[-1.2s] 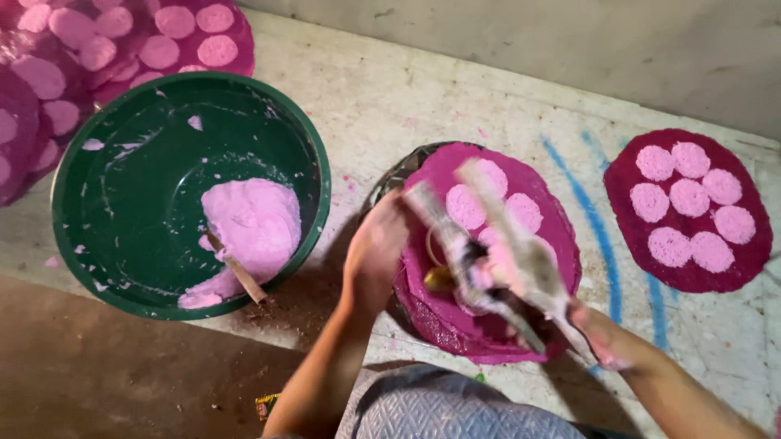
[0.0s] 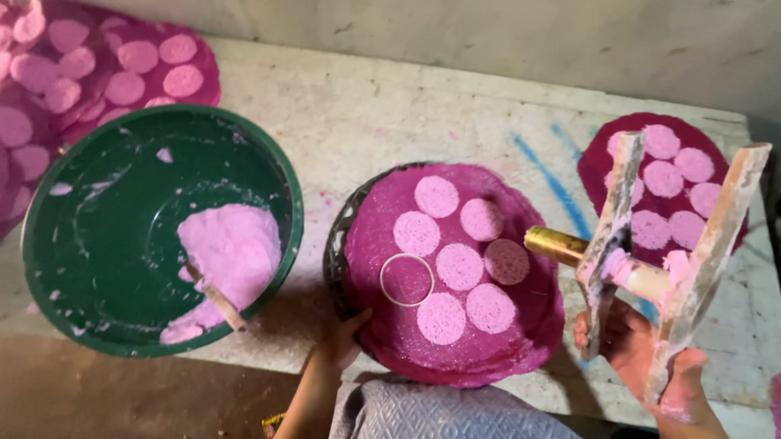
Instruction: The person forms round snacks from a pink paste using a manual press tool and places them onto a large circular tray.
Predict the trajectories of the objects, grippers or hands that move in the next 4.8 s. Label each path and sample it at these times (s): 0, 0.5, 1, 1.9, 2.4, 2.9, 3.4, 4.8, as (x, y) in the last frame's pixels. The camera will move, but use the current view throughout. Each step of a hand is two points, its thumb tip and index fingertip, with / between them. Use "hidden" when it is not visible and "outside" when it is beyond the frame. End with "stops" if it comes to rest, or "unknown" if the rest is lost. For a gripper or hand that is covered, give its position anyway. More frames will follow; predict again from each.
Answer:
wooden hand press with brass nozzle: (641, 278) (496, 278) (428, 264) (402, 247) (403, 265) (392, 251) (509, 235) (526, 248)
thin white ring mold: (406, 279) (406, 279) (406, 279) (406, 279) (406, 279) (406, 279) (388, 285) (362, 295)
round dark tray topped with magenta mesh mats: (447, 273) (434, 276) (427, 275) (427, 275) (427, 275) (427, 275) (427, 275) (441, 279)
left hand: (370, 314)/(369, 290) (365, 296)/(337, 241) (313, 215)/(331, 197) (292, 199)/(311, 196) (299, 217)/(317, 213) (285, 203)/(309, 203) (393, 316)/(378, 249) (338, 300)/(332, 279)
right hand: (707, 355)/(591, 299) (578, 318)/(520, 302) (490, 254)/(494, 300) (444, 253)/(449, 264) (446, 266)/(460, 299) (439, 259)/(439, 253) (567, 293)/(497, 266) (575, 304)/(523, 273)

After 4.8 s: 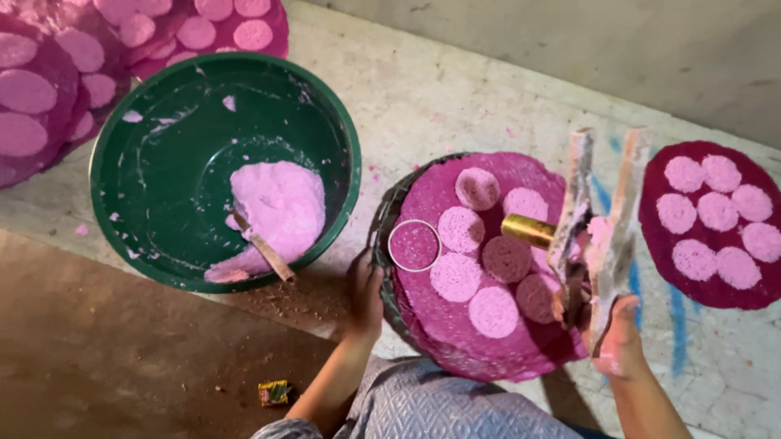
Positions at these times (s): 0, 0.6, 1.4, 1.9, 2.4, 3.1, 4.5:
wooden hand press with brass nozzle: (588, 241) (446, 276) (418, 258) (393, 259) (403, 250) (423, 93) (418, 135)
thin white ring mold: (414, 245) (414, 245) (414, 245) (414, 245) (414, 245) (420, 271) hidden
round dark tray topped with magenta mesh mats: (486, 265) (480, 274) (480, 274) (480, 274) (480, 274) (480, 274) (529, 280)
left hand: (378, 270)/(374, 249) (339, 219)/(372, 183) (319, 206)/(340, 220) (286, 202)/(312, 218) (306, 196)/(325, 209) (429, 307)/(407, 235) (424, 247)/(424, 225)
right hand: (639, 302)/(578, 268) (513, 284)/(503, 317) (464, 256)/(489, 275) (440, 262)/(449, 269) (449, 249)/(461, 260) (447, 133)/(470, 139) (602, 254)/(616, 252)

